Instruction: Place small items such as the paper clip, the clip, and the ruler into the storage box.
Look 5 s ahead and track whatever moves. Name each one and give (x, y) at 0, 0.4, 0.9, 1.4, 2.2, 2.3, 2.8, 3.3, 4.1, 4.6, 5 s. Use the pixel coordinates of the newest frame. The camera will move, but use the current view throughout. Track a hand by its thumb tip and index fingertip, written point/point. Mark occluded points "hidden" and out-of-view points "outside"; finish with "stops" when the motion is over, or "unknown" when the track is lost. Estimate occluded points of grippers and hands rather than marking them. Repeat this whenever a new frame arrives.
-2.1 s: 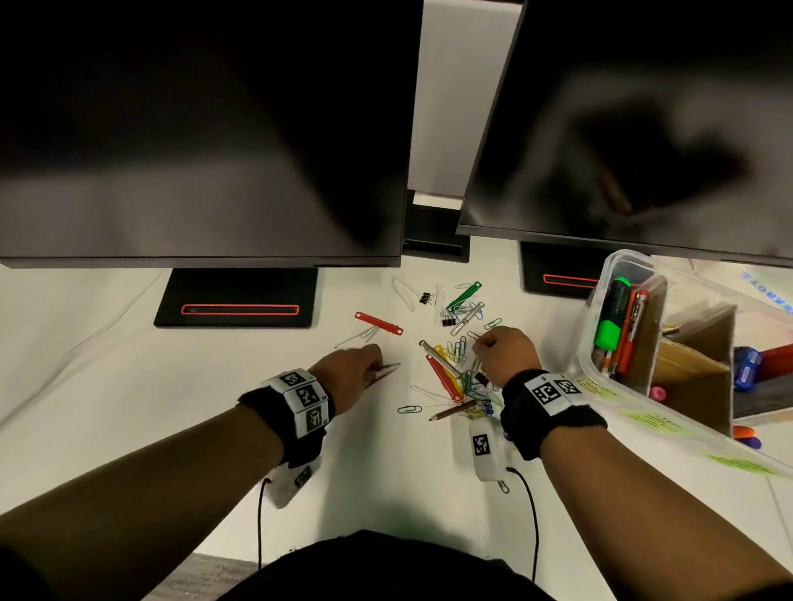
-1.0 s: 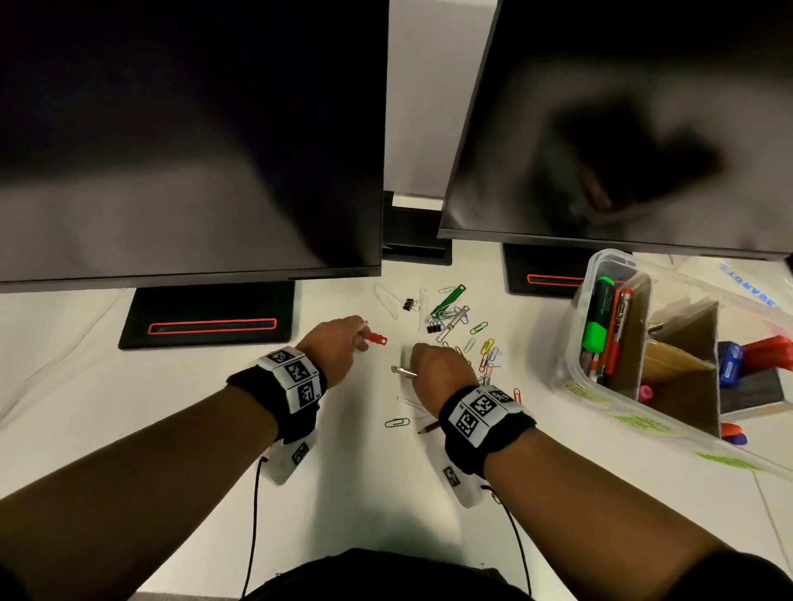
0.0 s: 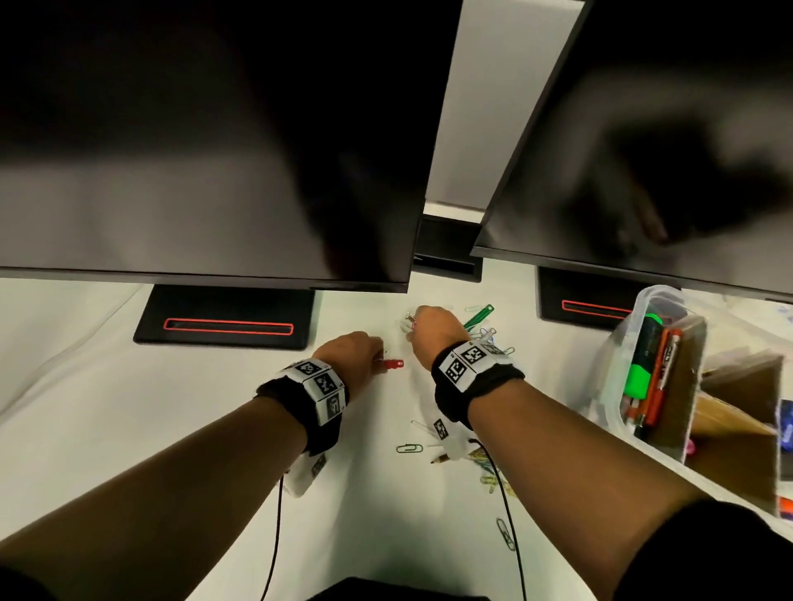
red plastic fastener strip: (389, 364) (379, 335) (352, 341) (364, 370) (461, 325) (458, 311) (469, 342) (464, 361) (633, 367) (779, 361) hidden
red plastic fastener strip: (461, 329) (482, 341) hidden hidden hidden hidden hidden hidden (718, 473) hidden hidden
yellow plastic fastener strip: (449, 388) (449, 388) (449, 388) (433, 377) hidden hidden hidden hidden (653, 409) (751, 395) (711, 374)
green plastic fastener strip: (478, 317) (478, 317) (478, 317) (478, 317) (478, 317) (470, 329) (474, 358) (477, 387) stops
silver metal fastener strip: hidden hidden hidden (345, 374) (448, 326) (446, 310) (448, 335) (451, 363) (607, 366) (749, 356) hidden
silver metal fastener strip: (461, 320) (481, 333) (462, 350) (444, 367) hidden hidden hidden hidden (694, 374) hidden hidden
white plastic fastener prong: (408, 325) (453, 340) hidden hidden hidden hidden hidden hidden (684, 349) outside hidden
left hand: (389, 357)/(376, 358) (367, 333)/(372, 350) (348, 322)/(364, 355) (350, 381)/(362, 378) (456, 322)/(442, 320) (451, 310)/(437, 302) (453, 356)/(442, 345) (462, 363)/(448, 369) (645, 373)/(622, 384) outside/(769, 369) (777, 386)/(756, 381)
right hand: (416, 326)/(419, 322) (473, 355)/(460, 352) (459, 366)/(454, 378) (434, 378)/(449, 366) (496, 342)/(494, 326) (493, 341)/(486, 310) (483, 365)/(479, 362) (497, 415)/(512, 413) (653, 367)/(654, 379) (774, 363)/(772, 369) (733, 370)/(742, 383)

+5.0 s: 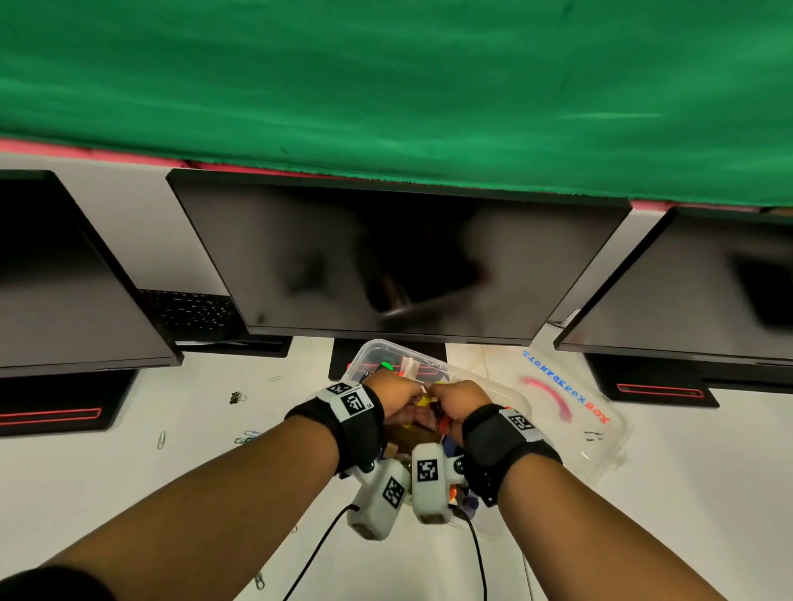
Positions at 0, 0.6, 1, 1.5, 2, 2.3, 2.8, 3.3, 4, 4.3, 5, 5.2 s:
green plastic fastener strip: (271, 445) (271, 445) (271, 445) (265, 442) (272, 448) (279, 457) (288, 464) (283, 458) (275, 456) (261, 417) hidden hidden
white plastic fastener prong: hidden hidden hidden hidden hidden hidden (236, 451) (238, 441) (232, 417) (235, 379) (408, 374) (406, 376)
left hand: (423, 396)/(425, 397) (345, 389)/(359, 383) (223, 415)/(238, 412) (200, 493)/(215, 478) (206, 487)/(220, 470) (203, 479)/(215, 483) (224, 459)/(241, 446) (241, 446)/(236, 452) (233, 431)/(233, 439) (244, 383)/(246, 396) (402, 388)/(407, 375) (372, 379)/(385, 374)
right hand: (418, 393)/(419, 401) (411, 377)/(412, 375) (282, 404)/(268, 410) (274, 460)/(273, 442) (259, 466)/(266, 463) (263, 467)/(281, 475) (276, 474)/(287, 477) (272, 474)/(281, 474) (264, 465)/(265, 469) (267, 415)/(253, 429) (444, 400)/(441, 396) (419, 400)/(415, 403)

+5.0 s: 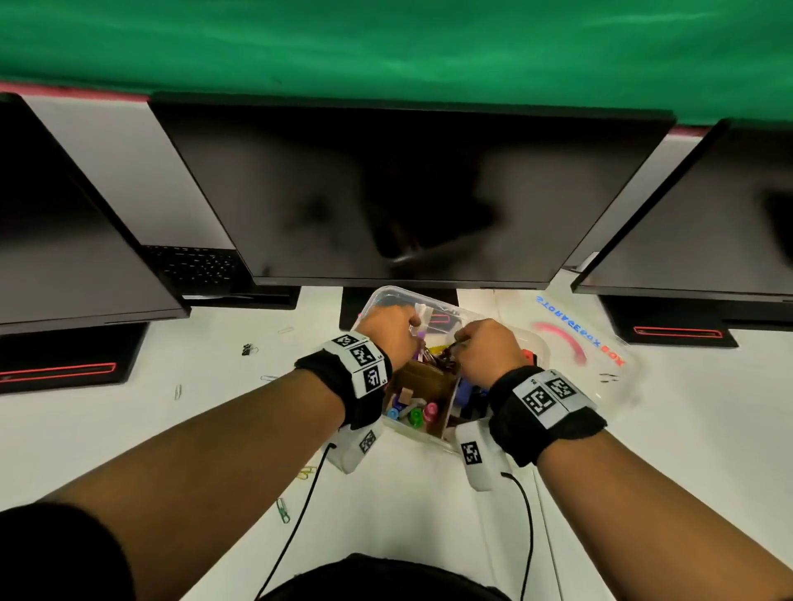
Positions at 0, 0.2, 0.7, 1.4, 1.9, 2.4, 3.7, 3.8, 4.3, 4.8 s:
short brown pencil: (256, 449) (256, 449) (256, 449) (245, 446) (217, 402) (211, 404) stops
bunch of colored paper clips and binder clips: (273, 436) (273, 436) (273, 436) (273, 436) (273, 436) (273, 436) (274, 448) (281, 448) (286, 448) (283, 439)
left hand: (415, 332)/(420, 319) (385, 324)/(397, 319) (204, 394)/(219, 382) (230, 435)/(235, 434) (206, 402)/(207, 400) (174, 422)/(177, 384) (206, 509)/(232, 433) (224, 513)/(252, 434) (236, 482)/(239, 403) (258, 469)/(265, 400)
right hand: (460, 343)/(456, 339) (434, 343)/(430, 346) (264, 419)/(264, 402) (306, 432)/(293, 394) (275, 383)/(274, 363) (228, 360)/(245, 341) (277, 434)/(291, 399) (296, 443)/(313, 407) (280, 533)/(299, 425) (272, 475)/(301, 395)

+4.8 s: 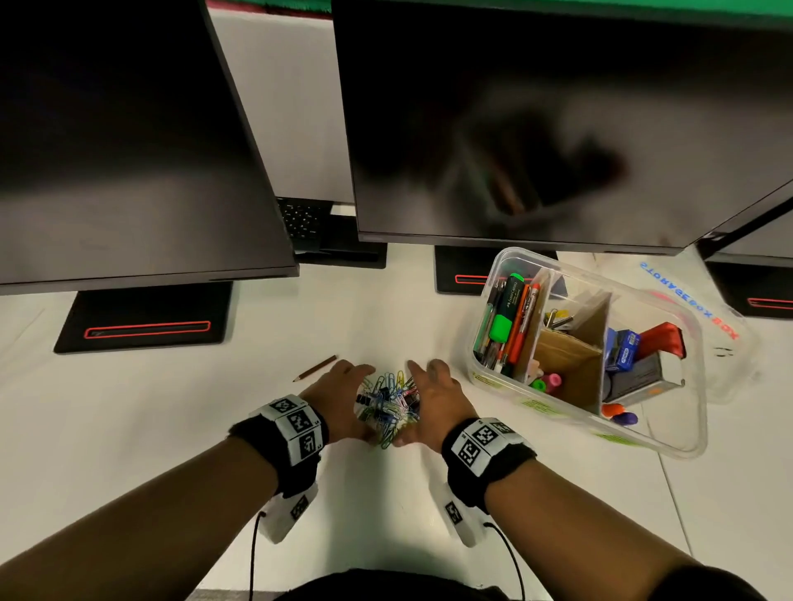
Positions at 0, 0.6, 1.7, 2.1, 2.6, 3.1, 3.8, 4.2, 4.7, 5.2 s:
bunch of colored paper clips and binder clips: (387, 404) (391, 390) (564, 291) (558, 320) stops
small bunch of paper clips with a binder clip: hidden (403, 413) (403, 413) (403, 413) (403, 413) (403, 413) (393, 381) (401, 397) (409, 365) (528, 286)
left hand: (381, 436)/(373, 365) (390, 386)/(389, 381) (580, 296)/(579, 284) (566, 300)/(574, 275) (436, 321)/(439, 307) (367, 448)/(353, 371) (402, 402)/(388, 341) (410, 406)/(403, 382) (410, 362)/(419, 350) (530, 290)/(541, 277)
right hand: (394, 442)/(409, 361) (401, 391)/(393, 380) (594, 304)/(586, 296) (607, 301)/(582, 291) (493, 332)/(470, 329) (427, 453)/(426, 378) (406, 423)/(410, 356) (406, 392)/(406, 383) (430, 363)/(423, 363) (540, 291)/(528, 303)

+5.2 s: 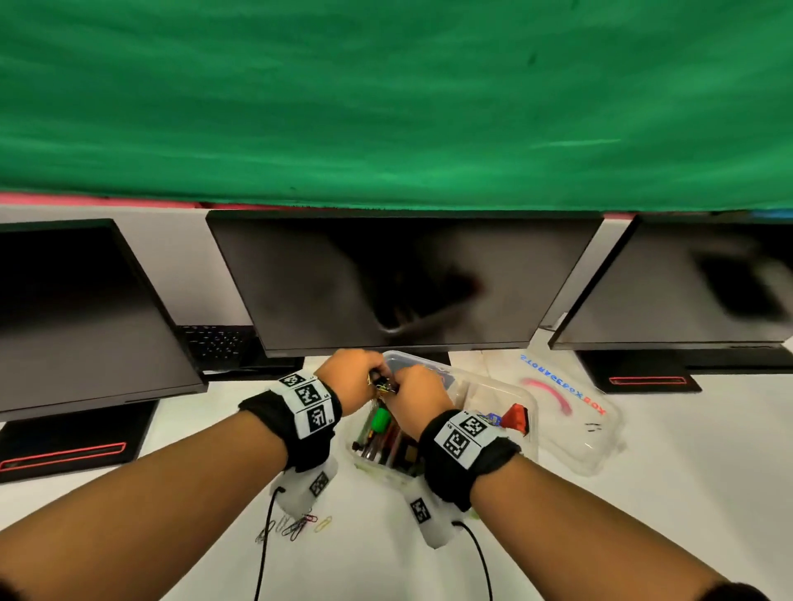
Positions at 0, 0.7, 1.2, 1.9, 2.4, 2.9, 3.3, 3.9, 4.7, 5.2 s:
short brown pencil: (223, 479) (223, 479) (223, 479) (223, 479) (223, 479) (223, 479) (223, 479) (260, 494) (292, 515) (307, 520)
small bunch of paper clips with a binder clip: (383, 382) (441, 411) hidden hidden hidden hidden hidden hidden hidden hidden
few colored paper clips: (295, 527) (295, 527) (295, 527) (295, 527) (303, 510) (296, 521) (303, 525) (322, 523) (387, 404) (425, 402)
left hand: (380, 385)/(391, 374) (432, 390)/(442, 370) (345, 390)/(363, 390) (258, 538)/(281, 484) (290, 517)/(300, 494) (262, 519)/(281, 505) (269, 508)/(287, 481) (256, 492)/(257, 485) (296, 542)/(292, 526) (302, 523)/(305, 525)
right hand: (391, 385)/(387, 396) (454, 397)/(452, 386) (386, 408)/(378, 408) (324, 543)/(333, 503) (305, 516)/(320, 495) (287, 539)/(289, 501) (316, 514)/(308, 509) (334, 514)/(329, 511) (389, 412)/(380, 407) (429, 396)/(422, 390)

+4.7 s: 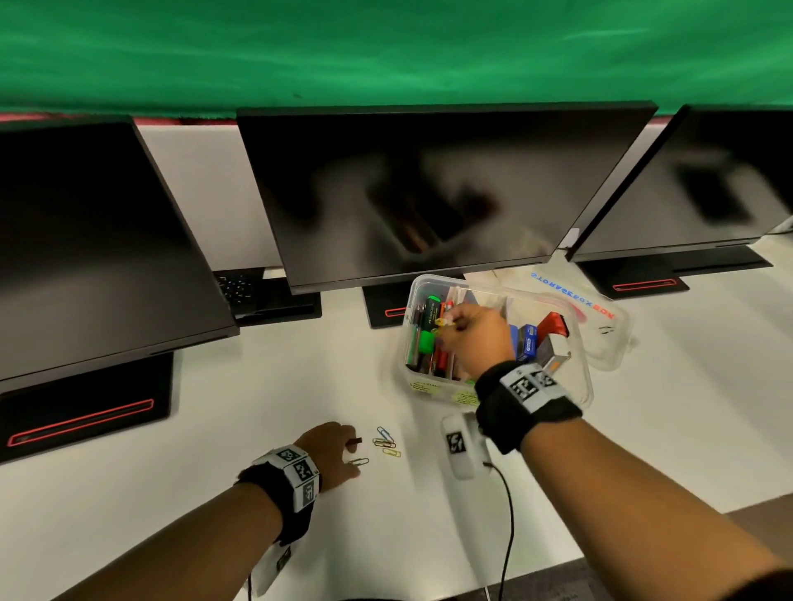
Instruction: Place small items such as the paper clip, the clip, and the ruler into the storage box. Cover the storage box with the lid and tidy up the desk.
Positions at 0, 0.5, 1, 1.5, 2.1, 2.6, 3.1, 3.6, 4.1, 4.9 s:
clear plastic storage box: (493, 347) (493, 347) (493, 347) (493, 347) (493, 347) (493, 347) (493, 347) (490, 348) (487, 347) (466, 351)
clear lid with pink handle: (572, 312) (572, 312) (572, 312) (572, 312) (572, 312) (572, 312) (572, 312) (572, 312) (580, 311) (583, 288)
short brown pencil: (352, 441) (365, 444) (375, 427) (372, 432) (373, 437) (390, 345) (411, 352) (431, 359) stops
few colored paper clips: (442, 322) (471, 320) hidden hidden hidden hidden hidden hidden hidden hidden
few loose paper clips: (385, 442) (385, 442) (385, 442) (386, 444) (393, 457) (460, 355) (491, 310) hidden hidden hidden
left hand: (361, 464)/(354, 450) (362, 447)/(363, 449) (373, 443)/(382, 421) (380, 438)/(377, 442) (384, 450)/(378, 457) (382, 360)/(400, 349) (420, 324)/(428, 300) (410, 353)/(416, 314) (408, 352)/(420, 331) (389, 361)/(395, 330)
right hand: (445, 329)/(437, 326) (475, 312)/(467, 308) (403, 450)/(406, 440) (393, 443)/(388, 437) (407, 454)/(403, 452) (444, 366)/(451, 375) (492, 309)/(492, 310) (548, 287)/(540, 286) (582, 368)/(582, 346) (625, 301)/(610, 292)

